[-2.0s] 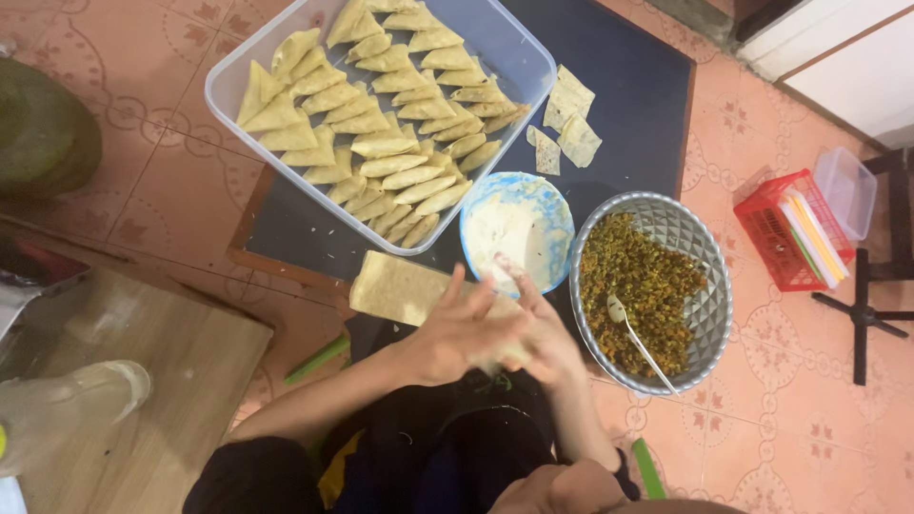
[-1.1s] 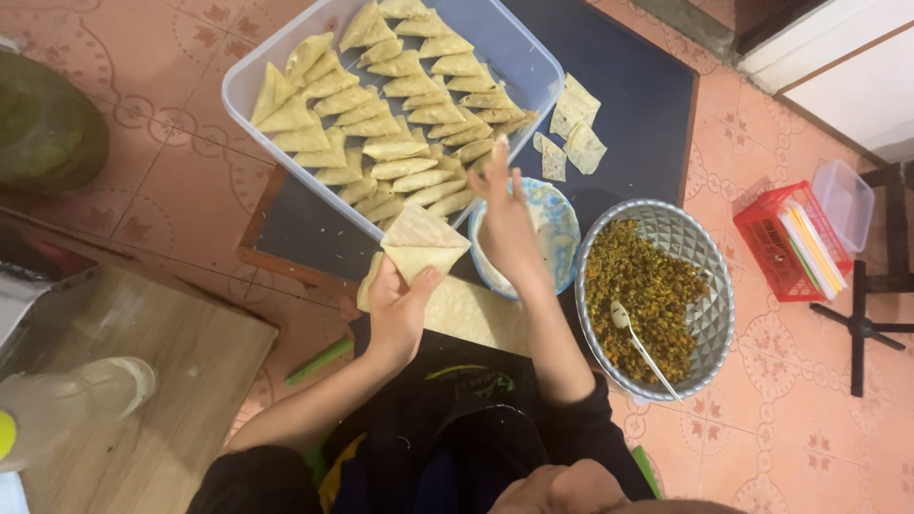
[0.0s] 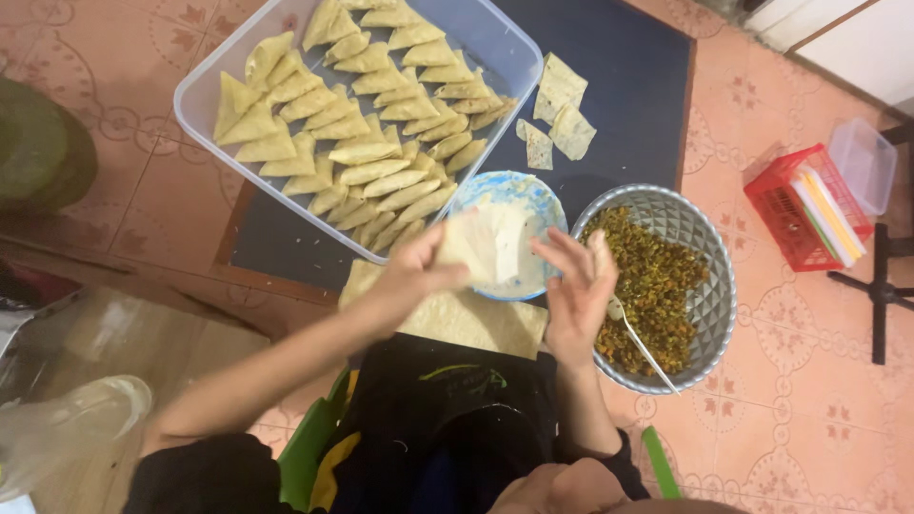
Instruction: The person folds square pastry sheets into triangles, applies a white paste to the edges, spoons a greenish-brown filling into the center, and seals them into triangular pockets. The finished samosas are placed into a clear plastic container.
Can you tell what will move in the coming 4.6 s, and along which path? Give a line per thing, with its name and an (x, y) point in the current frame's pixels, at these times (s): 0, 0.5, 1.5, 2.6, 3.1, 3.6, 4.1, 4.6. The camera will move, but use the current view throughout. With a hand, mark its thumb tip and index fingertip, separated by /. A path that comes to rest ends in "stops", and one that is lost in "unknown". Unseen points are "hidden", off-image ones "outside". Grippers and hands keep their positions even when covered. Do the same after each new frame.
triangular folded pastry samosa: (478, 246) (480, 289) (484, 289) (467, 285) (482, 302) (476, 312) (357, 173) (325, 140)
left hand: (465, 272)/(471, 229) (480, 307)/(485, 264) (483, 314)/(489, 270) (460, 308)/(468, 263) (478, 318)/(489, 275) (477, 314)/(465, 251) (383, 215)/(399, 174) (363, 287)/(350, 285)
right hand: (550, 279)/(590, 236) (540, 326)/(531, 318) (533, 327)/(535, 299) (513, 293)/(503, 286) (515, 297)/(538, 261) (504, 316)/(525, 298) (528, 317)/(549, 282) (514, 331)/(534, 307)

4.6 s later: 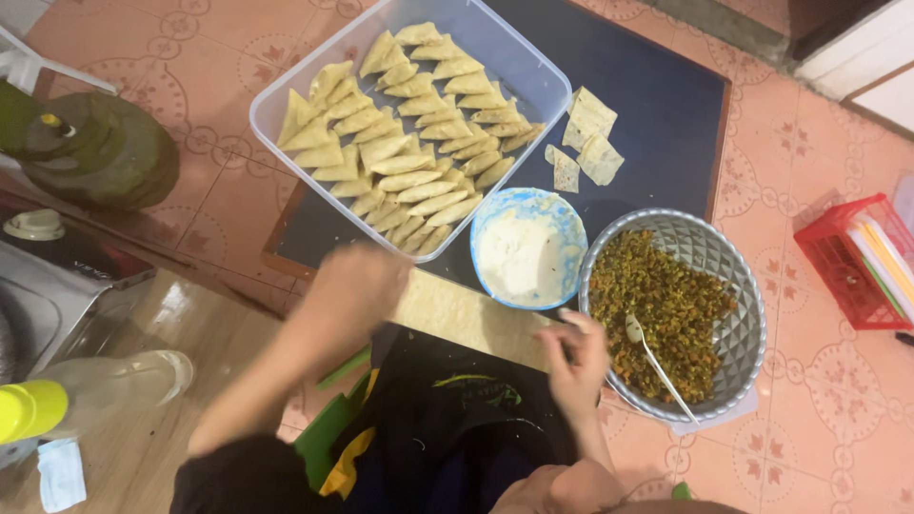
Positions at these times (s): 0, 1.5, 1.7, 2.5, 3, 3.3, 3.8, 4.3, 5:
thin pale pastry sheet: (464, 314) (647, 356) (711, 389) (570, 356) (594, 366) (599, 345) (592, 370) (592, 354) (596, 348)
left hand: (402, 272)/(391, 270) (472, 369)/(492, 314) (491, 374)/(489, 324) (536, 375)/(560, 334) (557, 358)/(575, 344) (563, 351)/(585, 328) (558, 339)/(581, 307) (553, 334)/(584, 332) (555, 322)/(585, 325)
right hand: (541, 332)/(562, 310) (739, 388)/(756, 392) (804, 418)/(814, 398) (589, 348)/(623, 316) (627, 360)/(664, 329) (584, 361)/(615, 303) (586, 398)/(652, 363) (597, 363)/(644, 336) (538, 407)/(608, 364)

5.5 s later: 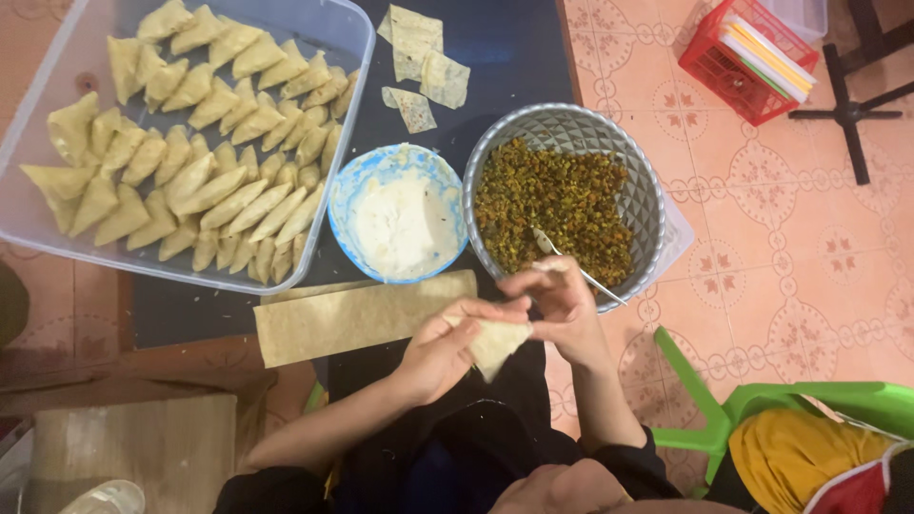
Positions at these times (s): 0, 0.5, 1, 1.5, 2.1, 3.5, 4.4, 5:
thin pale pastry sheet: (496, 344) (492, 351) (508, 358) (451, 299) (459, 293) (527, 275) (486, 246) (554, 257)
small metal spoon: (574, 266) (574, 266) (574, 266) (562, 259) (562, 256) (589, 265) (584, 270) (636, 268)
left hand: (477, 317)/(501, 315) (480, 344)/(509, 327) (497, 371)/(521, 328) (444, 328)/(438, 269) (448, 314)/(445, 264) (520, 281)/(522, 241) (475, 261)/(455, 213) (535, 272)/(534, 231)
right hand: (517, 329)/(533, 274) (525, 348)/(545, 308) (529, 340)/(542, 299) (584, 265)/(586, 245) (573, 267)/(578, 235) (605, 276)/(626, 267) (603, 268)/(623, 241) (642, 278)/(666, 277)

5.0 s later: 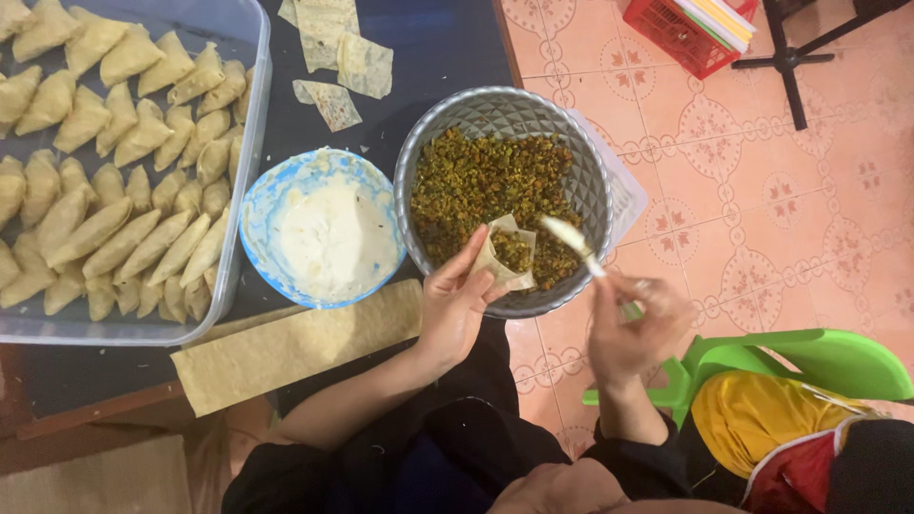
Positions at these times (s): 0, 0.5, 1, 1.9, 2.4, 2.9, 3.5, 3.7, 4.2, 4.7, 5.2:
thin pale pastry sheet: (506, 257) (504, 263) (506, 270) (468, 325) (449, 300) (268, 298) (350, 306) (329, 306) (376, 324) (382, 326) (382, 330)
small metal spoon: (588, 258) (502, 276) stops
left hand: (487, 275)/(483, 230) (493, 284)/(488, 240) (497, 286)/(500, 246) (472, 291)/(482, 240) (406, 329)/(414, 321) (283, 320)/(295, 311) (342, 328)/(353, 302) (311, 315)/(335, 289) (350, 325)/(382, 305) (355, 308)/(364, 289) (389, 350)/(388, 312)
right hand: (595, 270)/(617, 271) (560, 285)/(565, 253) (541, 295)/(546, 269) (514, 327)/(535, 280) (452, 315)/(462, 275) (356, 231)/(332, 194) (382, 262)/(338, 251) (375, 329)/(391, 249) (414, 357)/(464, 272) (412, 305)/(443, 240) (412, 292)/(387, 298)

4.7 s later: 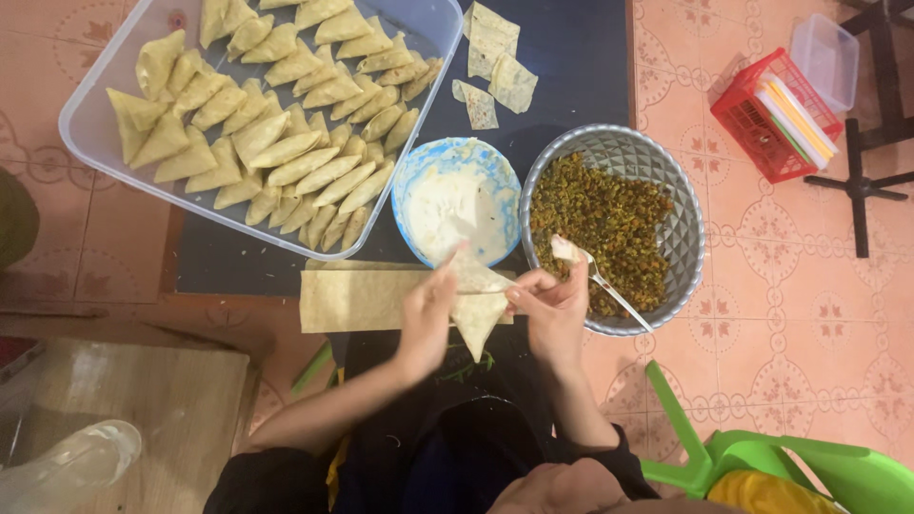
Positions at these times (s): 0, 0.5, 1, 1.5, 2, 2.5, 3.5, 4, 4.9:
thin pale pastry sheet: (477, 303) (484, 303) (488, 297) (482, 295) (252, 120) (231, 135) stops
thin pale pastry sheet: (383, 301) (383, 301) (383, 301) (383, 301) (383, 301) (383, 301) (384, 296) (584, 308) (478, 287)
left hand: (462, 278)/(469, 266) (487, 321)/(490, 290) (490, 310)/(494, 281) (482, 293)/(477, 246) (257, 106)/(268, 51) (330, 297)/(306, 296) (308, 296)/(295, 263) (421, 322)/(425, 277) (466, 303)/(474, 278)
right hand: (512, 290)/(554, 241) (523, 275)/(505, 271) (515, 281)/(544, 253) (528, 280)/(566, 245) (504, 324)/(537, 281) (449, 323)/(468, 284) (420, 299)/(439, 268) (692, 330)/(731, 326) (518, 291)/(547, 240)

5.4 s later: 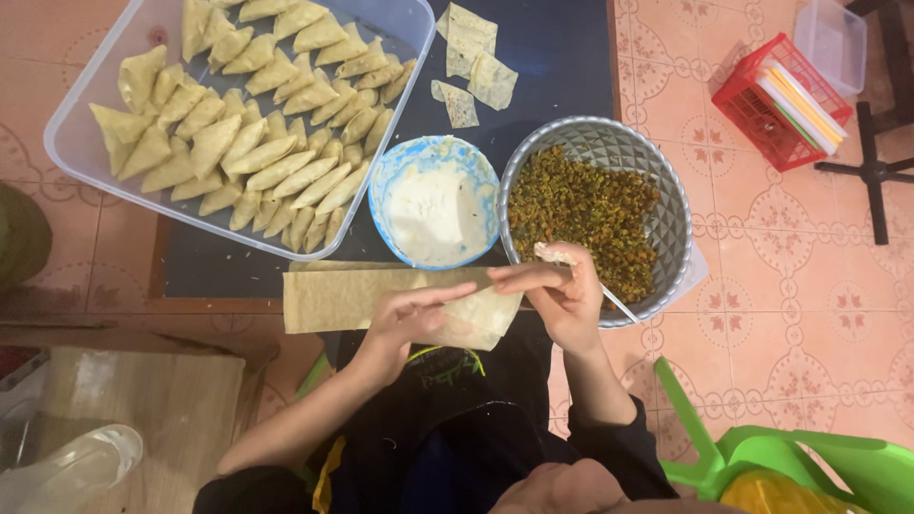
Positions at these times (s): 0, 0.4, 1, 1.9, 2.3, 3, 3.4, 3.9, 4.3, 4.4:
thin pale pastry sheet: (471, 317) (499, 294) (499, 315) (542, 317) (566, 324) (541, 214) (563, 235) (606, 236) (564, 216) (559, 210)
small metal spoon: (607, 293) (607, 293) (607, 293) (607, 293) (607, 293) (595, 275) (626, 279) (644, 263) (595, 274) (606, 267)
left hand: (439, 319)/(461, 292) (459, 305)/(471, 273) (471, 301)/(495, 268) (524, 306)/(545, 292) (519, 340)/(546, 312) (497, 262)/(496, 212) (531, 281)/(534, 236) (569, 274)/(572, 229) (523, 249)/(520, 207) (514, 243)/(511, 200)
right hand: (526, 278)/(544, 243) (486, 298)/(498, 266) (508, 304)/(539, 256) (556, 305)/(592, 262) (611, 298)/(636, 239) (602, 285)/(609, 252) (641, 298)/(660, 263) (659, 290)/(683, 299) (606, 281)/(613, 259) (618, 283)/(630, 259)

